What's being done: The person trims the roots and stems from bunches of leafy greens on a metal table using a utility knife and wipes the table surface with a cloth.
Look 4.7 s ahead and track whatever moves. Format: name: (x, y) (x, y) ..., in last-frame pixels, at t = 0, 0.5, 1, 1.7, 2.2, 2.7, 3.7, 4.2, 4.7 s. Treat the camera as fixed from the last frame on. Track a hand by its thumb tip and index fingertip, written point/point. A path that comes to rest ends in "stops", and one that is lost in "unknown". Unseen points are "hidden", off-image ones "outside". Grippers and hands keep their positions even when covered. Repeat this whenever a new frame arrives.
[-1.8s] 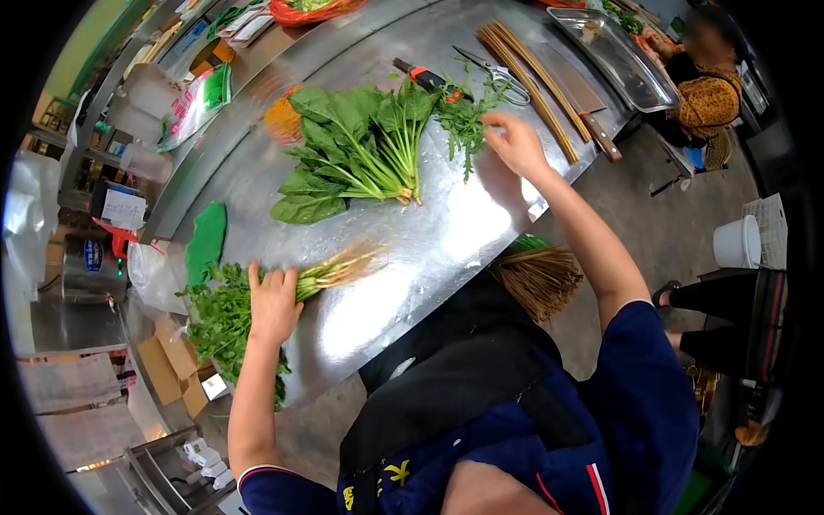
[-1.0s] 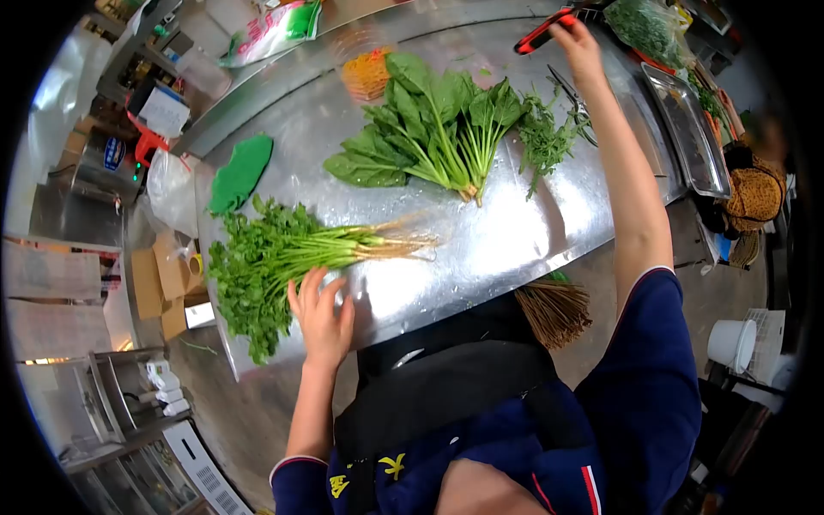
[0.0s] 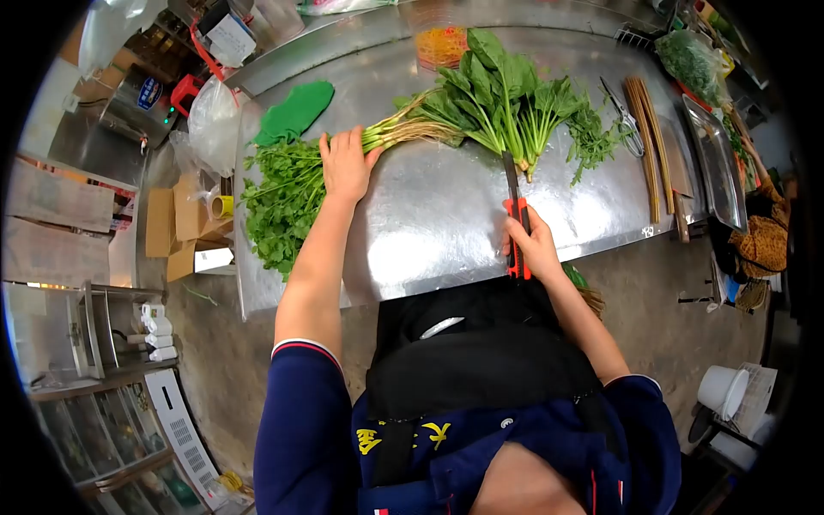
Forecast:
orange and black utility knife: (516, 219) (516, 216) (519, 215) (496, 228) (511, 239) (551, 248) (550, 221) (503, 220) (511, 223)
bunch of cilantro: (328, 160) (328, 163) (328, 163) (328, 163) (328, 163) (328, 163) (328, 163) (328, 163) (317, 142)
single cilantro stalk: hidden hidden (258, 153) (423, 223) (466, 243) (515, 251) (463, 247) (358, 235) (358, 235)
left hand: (380, 150)/(362, 127) (369, 159)/(368, 150) (225, 118)/(226, 108) (431, 195)/(446, 185) (481, 223)/(488, 222) (530, 233)/(538, 249) (506, 242)/(511, 228) (387, 200)/(378, 170) (315, 155)/(322, 116)
right hand: (507, 221)/(502, 209) (507, 217)/(503, 205) (509, 219)/(505, 205) (481, 246)/(488, 215) (504, 256)/(513, 231) (544, 258)/(552, 234) (525, 237)/(537, 211) (494, 244)/(499, 224) (496, 229)/(498, 222)

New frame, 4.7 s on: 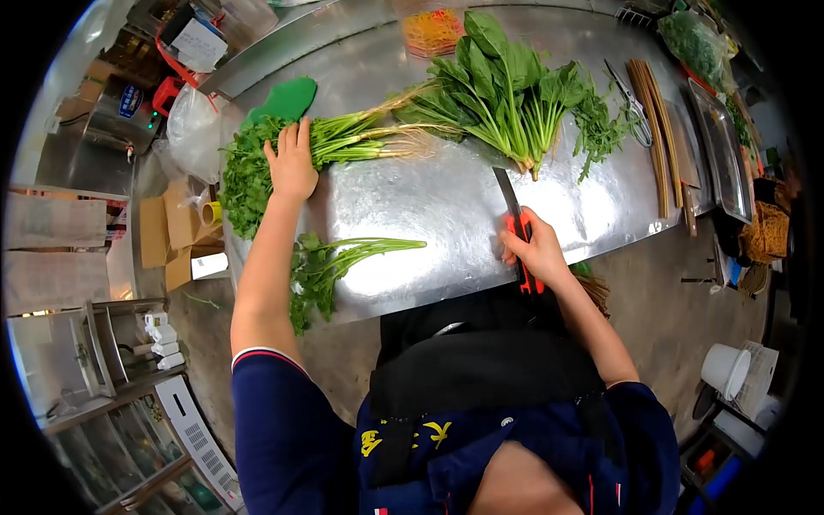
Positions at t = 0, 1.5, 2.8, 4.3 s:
orange and black utility knife: (519, 232) (521, 232) (511, 284) (524, 229)
bunch of cilantro: (303, 145) (327, 152) stops
single cilantro stalk: hidden hidden (454, 287) (338, 254)
left hand: (301, 162)/(305, 119) (313, 124)/(309, 116) (488, 275)/(493, 266) (336, 105)/(333, 100)
right hand: (502, 237)/(503, 227) (505, 237)/(507, 226) (516, 291)/(521, 276) (509, 228)/(509, 222)

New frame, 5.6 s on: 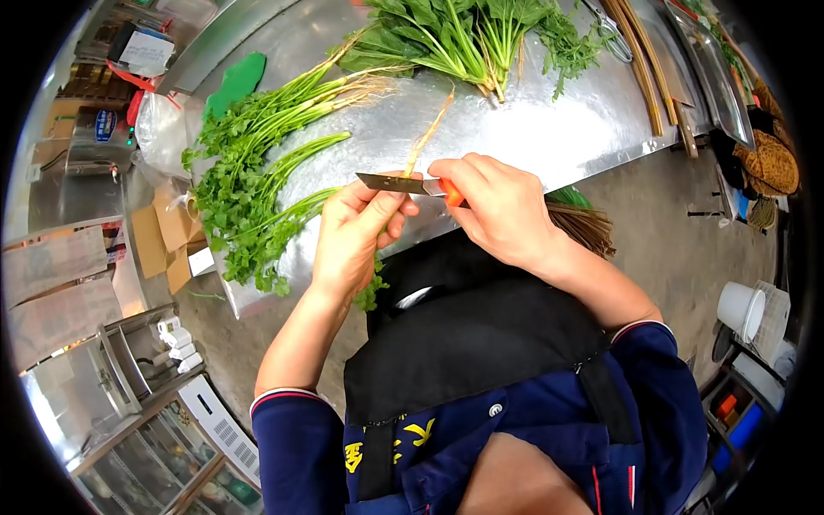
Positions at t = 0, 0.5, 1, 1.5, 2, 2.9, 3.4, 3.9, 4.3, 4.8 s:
orange and black utility knife: (435, 188) (446, 192) (487, 166) (448, 161) (426, 203) (444, 166) (437, 175) (438, 170) (433, 177) (434, 184)
single cilantro stalk: (390, 212) (405, 219) (389, 230) (384, 234) (387, 246) (386, 250) (380, 240) (384, 252) (388, 256) (391, 259)
left hand: (397, 185)/(414, 177) (410, 192)/(425, 184) (400, 205)/(412, 185) (412, 224)/(409, 205) (395, 211)/(406, 190) (394, 211)/(409, 200) (408, 223)/(403, 208) (394, 216)/(398, 201) (398, 219)/(402, 208) (402, 223)/(409, 215)
right hand: (455, 199)/(442, 173) (468, 198)/(461, 180) (478, 179)/(480, 156) (429, 201)/(431, 175) (446, 217)/(434, 189) (464, 179)/(458, 166) (417, 208)/(422, 185) (415, 201)/(420, 179) (419, 201)/(422, 181) (418, 212)/(422, 189)

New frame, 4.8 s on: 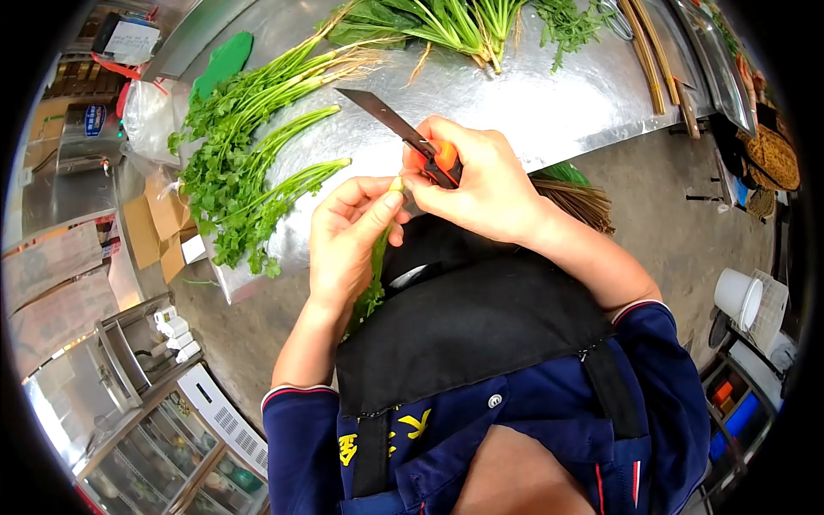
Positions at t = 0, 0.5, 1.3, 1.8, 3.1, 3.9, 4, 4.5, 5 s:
orange and black utility knife: (427, 151) (430, 149) (426, 161) (428, 156) (460, 147) (445, 118) (453, 131) (494, 164) (498, 176)
single cilantro stalk: (381, 232) (382, 233) (381, 233) (373, 220) (268, 184) (268, 184) hidden hidden hidden
single cilantro stalk: hidden hidden hidden hidden hidden (186, 152) (294, 192) (444, 193) (458, 207)
left hand: (393, 194)/(400, 185) (394, 195)/(398, 183) (394, 199)/(399, 190) (399, 206)/(395, 191) (288, 84)/(284, 73) (165, 132)/(199, 106) (286, 140)/(322, 136) (452, 151)/(474, 155) (470, 165)/(489, 191)
right hand: (410, 181)/(415, 157) (411, 180)/(418, 158) (413, 184)/(417, 161) (409, 190)/(413, 167) (436, 155)/(441, 151) (428, 147)/(434, 131) (434, 149)/(432, 123) (505, 181)/(508, 151) (509, 181)/(513, 158)

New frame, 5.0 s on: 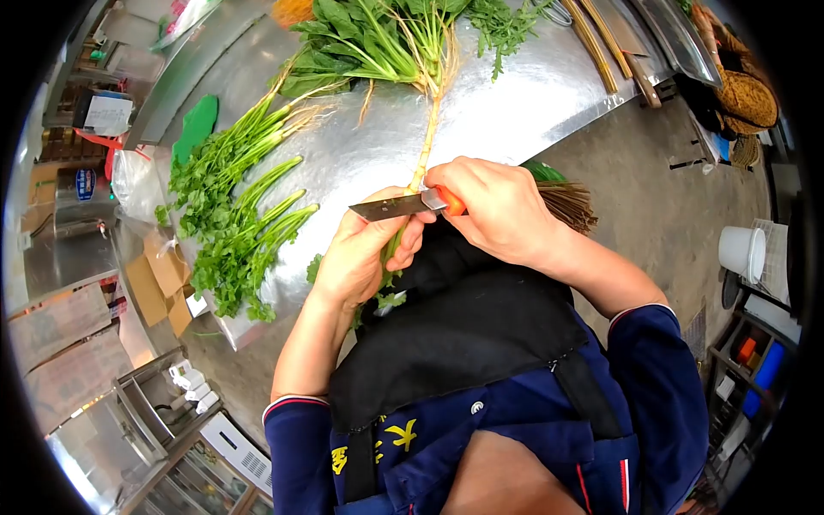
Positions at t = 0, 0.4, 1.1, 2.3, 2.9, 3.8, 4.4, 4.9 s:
orange and black utility knife: (431, 201) (452, 169) (417, 180) (405, 193) (410, 191) (401, 198) (407, 198) (400, 204)
single cilantro stalk: (395, 238) (376, 241) (366, 238) (365, 239) (366, 243) (360, 247) (357, 246) (349, 249)
left hand: (397, 199)/(424, 217) (386, 208)/(407, 188) (386, 226)/(387, 208) (385, 224)/(381, 198) (385, 227)/(391, 208) (388, 232)/(385, 209) (384, 230)/(382, 209) (374, 233)/(369, 210)
right hand: (445, 203)/(440, 182) (452, 187)/(447, 164) (434, 188)/(426, 173) (398, 206)/(401, 197) (396, 207)/(398, 204) (395, 214)/(392, 208) (394, 216)/(393, 209) (389, 219)/(388, 211)

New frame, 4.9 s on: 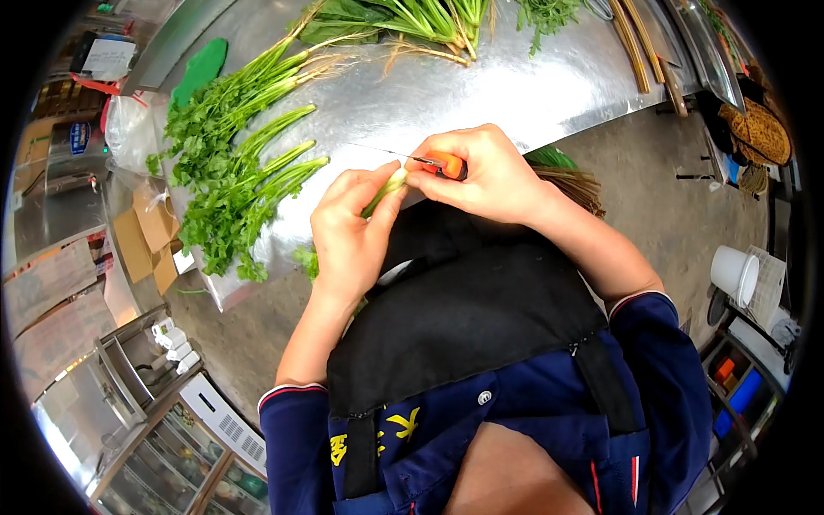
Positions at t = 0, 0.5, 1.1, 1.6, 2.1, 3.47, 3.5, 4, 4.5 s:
orange and black utility knife: (433, 164) (438, 109) (455, 113) (455, 115) (475, 150) (514, 125) (508, 125) (482, 125) (464, 129)
single cilantro stalk: (371, 206) (215, 231) (231, 172) (231, 172) hidden hidden hidden hidden hidden
single cilantro stalk: hidden hidden hidden (41, 181) (391, 190) (414, 183) (410, 183) (220, 181) hidden
left hand: (399, 192)/(396, 165) (231, 189)/(224, 157) (282, 96)/(276, 81) unknown
right hand: (419, 178)/(418, 169) (422, 129)/(420, 106) (422, 112)/(427, 104) (424, 111)/(425, 106) (468, 161)/(475, 144) (475, 160)/(472, 137) (467, 164)/(465, 138) (448, 128)/(446, 134) (436, 126)/(439, 129)

